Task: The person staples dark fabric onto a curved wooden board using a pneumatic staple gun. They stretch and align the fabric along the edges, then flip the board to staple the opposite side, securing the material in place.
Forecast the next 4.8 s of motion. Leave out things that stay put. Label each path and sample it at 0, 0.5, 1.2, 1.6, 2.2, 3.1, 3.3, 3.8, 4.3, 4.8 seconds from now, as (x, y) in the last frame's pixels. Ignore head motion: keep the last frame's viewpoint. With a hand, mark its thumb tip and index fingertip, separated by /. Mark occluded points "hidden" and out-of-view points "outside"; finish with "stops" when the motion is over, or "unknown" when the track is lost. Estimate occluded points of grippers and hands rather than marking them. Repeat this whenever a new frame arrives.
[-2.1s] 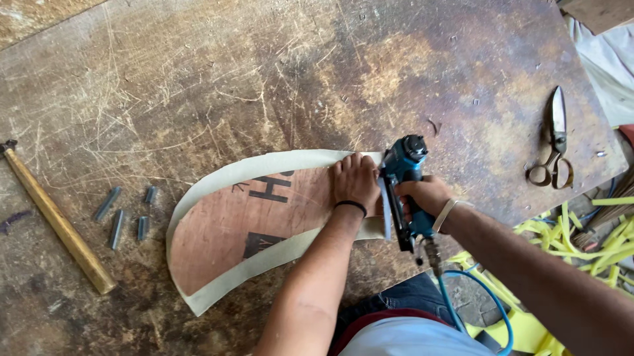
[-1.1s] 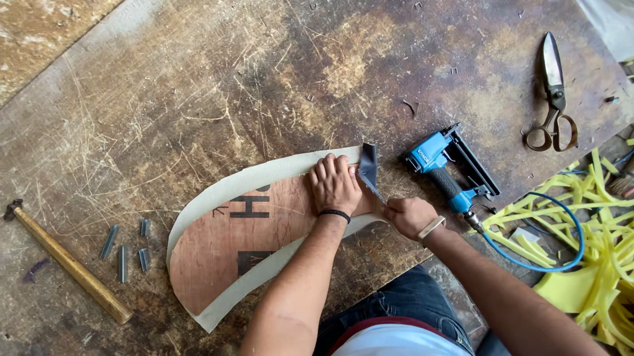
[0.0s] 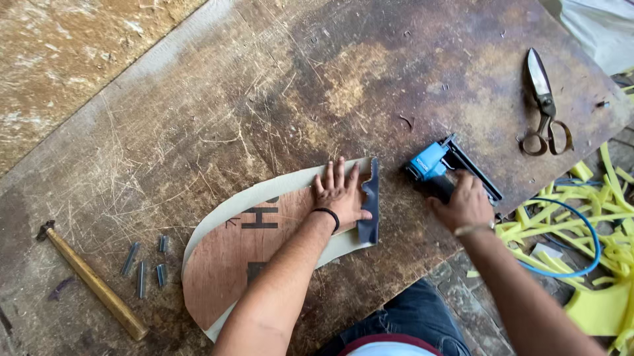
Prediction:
blue pneumatic staple gun: (448, 178) (395, 215) (415, 200) (393, 201) (458, 180) (457, 181) (457, 181) (457, 181) (457, 181) (442, 179)
curved wooden board with dark fabric cover: (271, 233) (265, 225) (276, 226) (271, 230) (282, 230) (286, 185) (287, 175) (282, 181) stops
left hand: (370, 216)/(353, 160) (362, 218)/(360, 166) (361, 215)/(362, 165) (361, 213)/(361, 163) (255, 296)/(227, 235) (351, 215)/(329, 195) (349, 218)/(331, 197) (356, 221)/(332, 193) (351, 249)/(342, 196) (352, 243)/(351, 206)
right hand: (427, 199)/(460, 166) (383, 221)/(386, 224) (396, 189)/(396, 195) (380, 191)/(380, 197) (442, 198)/(450, 168) (384, 259)/(392, 261) (385, 263)/(393, 263) (356, 256)/(362, 264) (371, 240)/(370, 249) (436, 197)/(452, 172)

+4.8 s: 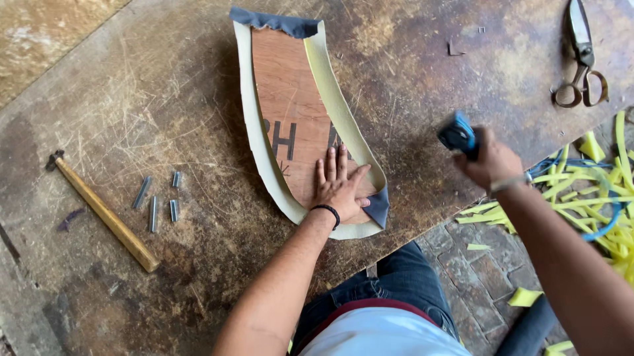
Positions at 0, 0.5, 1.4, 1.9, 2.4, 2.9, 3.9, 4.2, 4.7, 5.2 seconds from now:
blue pneumatic staple gun: (468, 143) (405, 233) (495, 160) (493, 159) (493, 159) (493, 159) (483, 256) (449, 233) (449, 215) (504, 127)
curved wooden board with dark fabric cover: (297, 128) (295, 135) (304, 148) (315, 175) (318, 171) (317, 182) (326, 215) (327, 214) (329, 211) (335, 216)
left hand: (367, 204)/(368, 165) (363, 205)/(366, 166) (326, 131)/(265, 123) (336, 211)/(318, 147) (415, 150)/(386, 104) (398, 165)/(384, 116) (419, 190)/(406, 155) (417, 184)/(406, 151) (412, 178)/(404, 149) (406, 152)/(399, 142)
right hand: (459, 163)/(479, 138) (399, 247)/(409, 247) (472, 179)/(489, 145) (421, 173)/(419, 166) (414, 167)/(411, 179) (405, 153)/(400, 158) (467, 258)/(473, 245) (439, 243)/(443, 248) (446, 222)/(454, 219) (472, 142)/(499, 114)

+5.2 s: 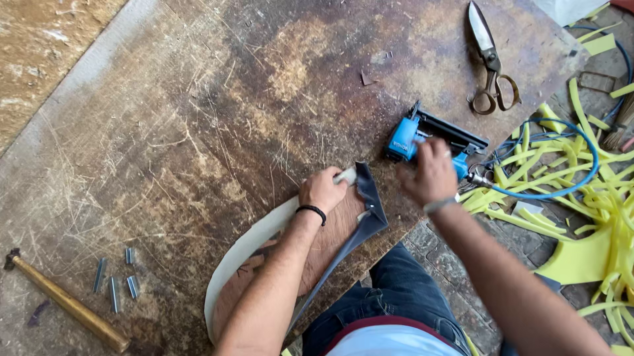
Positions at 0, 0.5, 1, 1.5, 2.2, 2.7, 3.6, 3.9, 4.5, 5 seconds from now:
blue pneumatic staple gun: (432, 141) (436, 144) (436, 144) (436, 144) (436, 144) (440, 129) (393, 182) (389, 174) (432, 132) (423, 121)
curved wooden board with dark fabric cover: (289, 257) (302, 252) (332, 236) (327, 236) (306, 237) (282, 251) (284, 258) (277, 249) (270, 193) (265, 202)
left hand: (345, 182)/(339, 172) (353, 161)/(342, 170) (348, 148)/(357, 152) (353, 152)/(355, 164) (339, 157)/(342, 166) (340, 170)/(331, 173) (328, 159)/(330, 153) (324, 141)/(332, 160) (139, 160)/(134, 164) (301, 174)/(298, 168)
right hand: (398, 167)/(415, 138) (368, 170)/(374, 155) (367, 157)/(368, 153) (344, 158)/(360, 180) (345, 167)/(339, 174) (402, 149)/(416, 126) (380, 189)/(384, 192) (376, 180)/(383, 187) (418, 155)/(426, 117) (359, 137)/(355, 107)

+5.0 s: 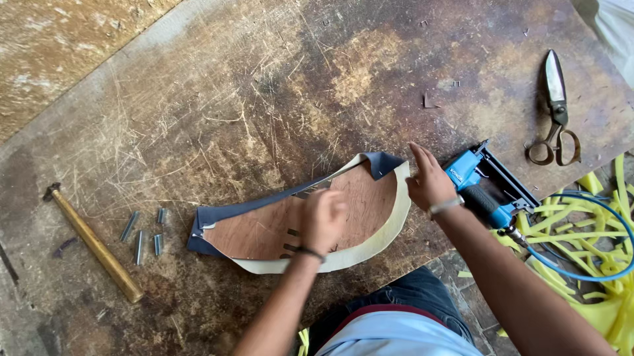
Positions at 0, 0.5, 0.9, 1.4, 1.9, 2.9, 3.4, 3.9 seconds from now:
blue pneumatic staple gun: (483, 186) (483, 186) (483, 186) (483, 186) (453, 187) (425, 273) (463, 236) (463, 192)
curved wooden board with dark fabric cover: (301, 220) (302, 212) (293, 189) (282, 190) (297, 187) (297, 188) (300, 188) (302, 194)
left hand: (341, 201)/(339, 194) (393, 183)/(363, 165) (393, 198)/(373, 172) (393, 212)/(376, 182) (392, 240)/(387, 229) (387, 233)/(389, 219) (387, 232)/(389, 216) (388, 225)/(389, 216)
right hand: (406, 178)/(409, 148) (411, 198)/(413, 201) (397, 220)/(397, 221) (380, 201)/(387, 206) (441, 218)/(469, 185) (416, 291)/(422, 280) (448, 251)/(462, 239) (416, 240)/(425, 226)

